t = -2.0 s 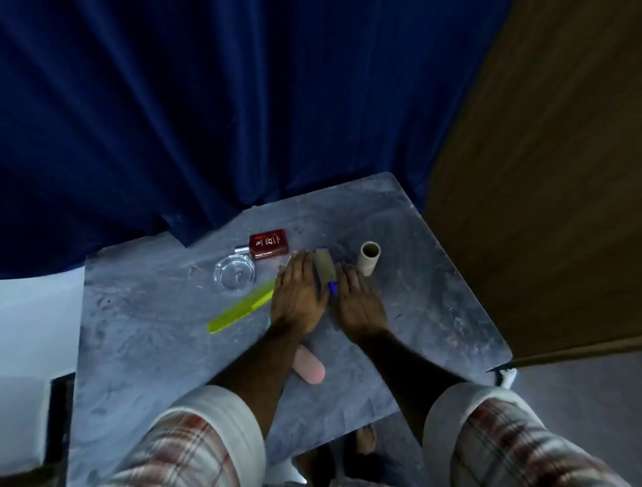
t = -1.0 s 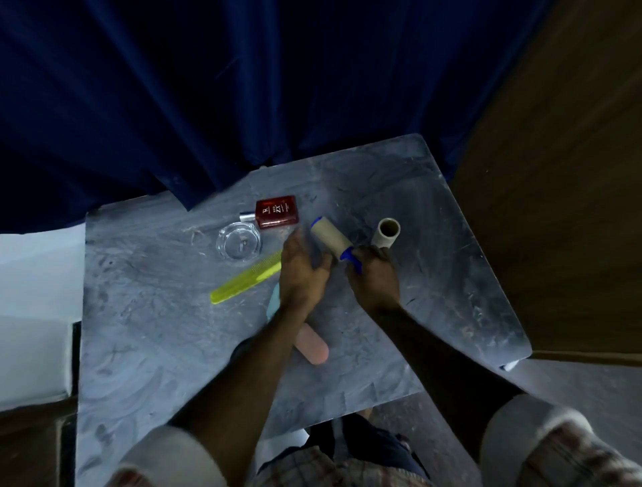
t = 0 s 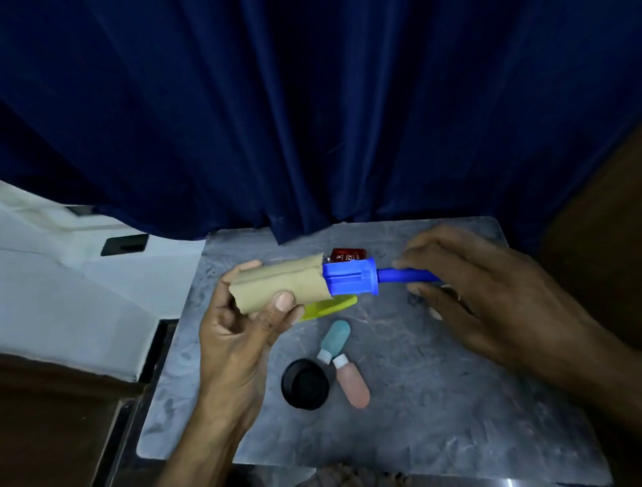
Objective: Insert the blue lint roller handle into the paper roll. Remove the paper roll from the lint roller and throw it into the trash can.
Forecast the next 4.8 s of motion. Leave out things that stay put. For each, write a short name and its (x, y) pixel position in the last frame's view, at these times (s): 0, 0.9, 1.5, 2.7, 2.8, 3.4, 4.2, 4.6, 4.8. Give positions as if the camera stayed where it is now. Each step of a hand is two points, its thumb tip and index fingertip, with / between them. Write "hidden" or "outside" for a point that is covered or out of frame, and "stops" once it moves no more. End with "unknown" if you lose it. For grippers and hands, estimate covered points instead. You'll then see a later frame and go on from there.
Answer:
blue lint roller handle: (379, 275) (401, 297) (290, 288) outside outside outside outside outside outside
brown cardboard roll: (281, 284) (300, 308) (170, 350) outside outside outside outside outside outside
left hand: (287, 297)/(259, 264) (270, 331)/(256, 292) (113, 389)/(138, 367) outside outside outside outside outside outside
right hand: (423, 287)/(404, 263) (440, 301)/(423, 286) (325, 279)/(322, 259) (14, 414)/(15, 412) unknown

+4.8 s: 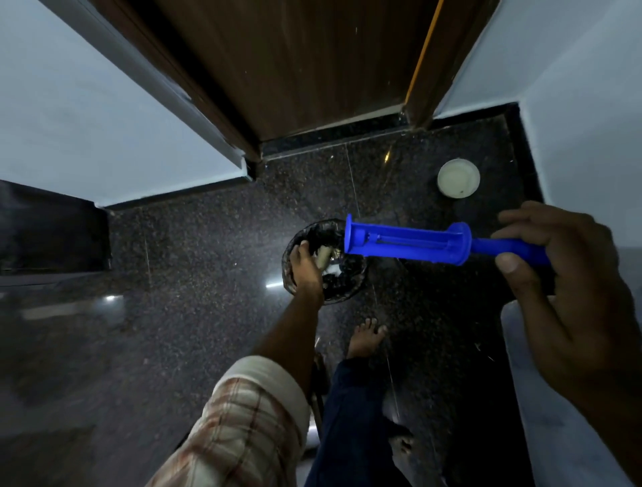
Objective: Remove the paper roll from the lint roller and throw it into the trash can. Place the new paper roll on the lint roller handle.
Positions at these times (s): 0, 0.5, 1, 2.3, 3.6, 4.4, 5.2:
blue lint roller handle: (469, 245) outside hidden hidden hidden hidden outside
left hand: (308, 246)/(312, 246) (452, 170)/(462, 147) unknown
right hand: (511, 253)/(501, 234) outside unknown

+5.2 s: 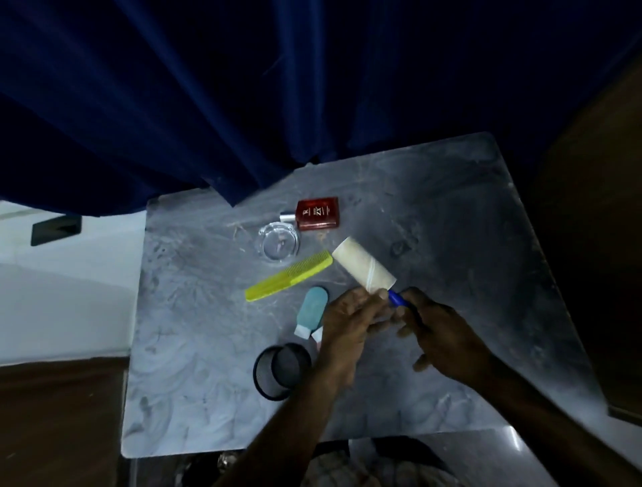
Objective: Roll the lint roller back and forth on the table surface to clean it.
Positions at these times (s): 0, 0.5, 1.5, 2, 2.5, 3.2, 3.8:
blue lint roller handle: (395, 298) (394, 261) (432, 251) (455, 250) (479, 249) (401, 261) (386, 267)
off-white paper roll: (364, 266) (385, 229) (425, 223) (451, 222) (479, 220) (390, 234) (373, 241)
left hand: (388, 291)/(389, 291) (387, 292)/(356, 255) (393, 302)/(358, 262) unknown
right hand: (399, 308)/(392, 303) (393, 272)/(402, 277) (431, 257)/(437, 263) unknown

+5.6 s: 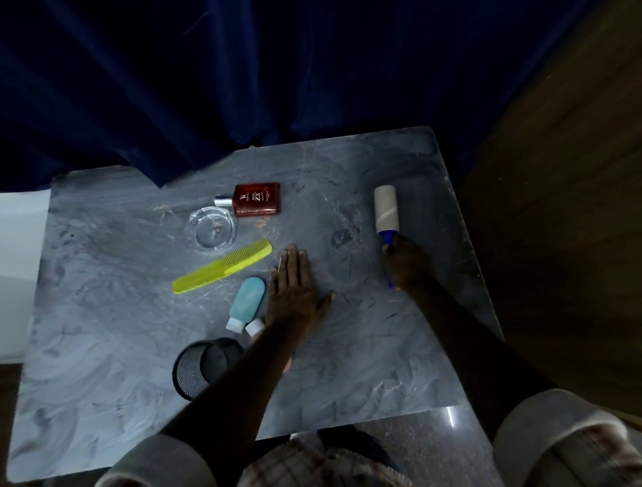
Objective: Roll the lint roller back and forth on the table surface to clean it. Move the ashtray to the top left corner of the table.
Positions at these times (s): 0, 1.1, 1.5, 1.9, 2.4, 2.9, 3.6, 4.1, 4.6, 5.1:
blue lint roller handle: (388, 237) (344, 243) (406, 240) (408, 240) (412, 241) (358, 241) (353, 241) stops
off-white paper roll: (386, 209) (338, 214) (408, 212) (411, 212) (414, 213) (352, 213) (346, 213) stops
right hand: (389, 247)/(395, 247) (345, 250)/(352, 252) (405, 245)/(413, 250) unknown

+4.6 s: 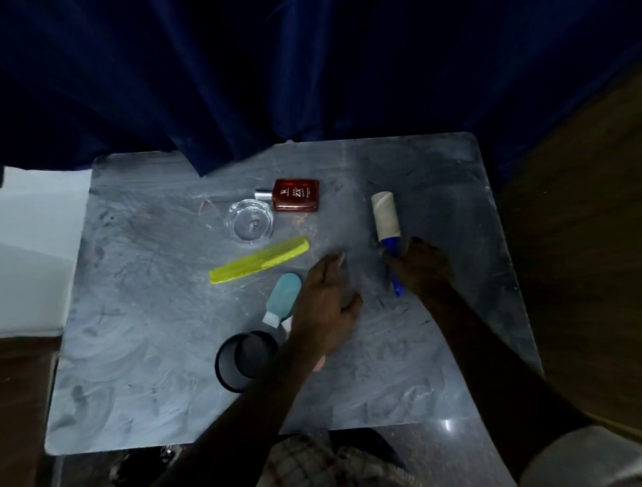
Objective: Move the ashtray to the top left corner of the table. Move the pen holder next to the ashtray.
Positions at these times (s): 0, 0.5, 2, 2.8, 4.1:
clear glass ashtray: (249, 221) (249, 221) (142, 227) stops
black mesh pen holder: (246, 360) (246, 360) (246, 360) (246, 360) (134, 293)
left hand: (357, 290)/(337, 247) (214, 251)/(211, 237) (128, 251)/(119, 237) (97, 237)/(103, 238) (139, 322)/(107, 281)
right hand: (381, 249)/(406, 253) (308, 251)/(321, 252) (159, 221)/(168, 222) (152, 207)/(177, 217) (151, 311)/(157, 268)

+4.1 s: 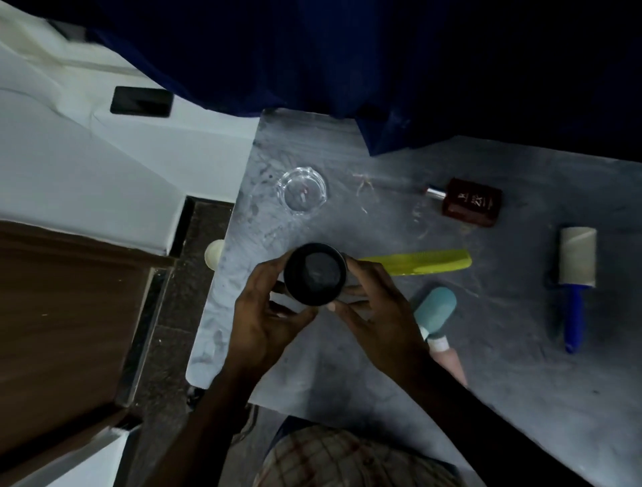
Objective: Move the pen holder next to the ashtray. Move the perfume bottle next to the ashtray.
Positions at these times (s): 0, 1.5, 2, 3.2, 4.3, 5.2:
black mesh pen holder: (315, 274) (288, 233) stops
red perfume bottle: (470, 202) (470, 202) (470, 202) (471, 202) (368, 180) (356, 181)
left hand: (317, 307)/(294, 255) (292, 260)/(267, 221) (290, 264)/(264, 225) (452, 238)/(458, 231) (353, 208)/(350, 180) (347, 204)/(346, 177)
right hand: (334, 301)/(345, 256) (301, 256)/(313, 221) (299, 259)/(312, 222) (491, 209)/(505, 180) (358, 189)/(374, 173) (350, 192)/(362, 171)

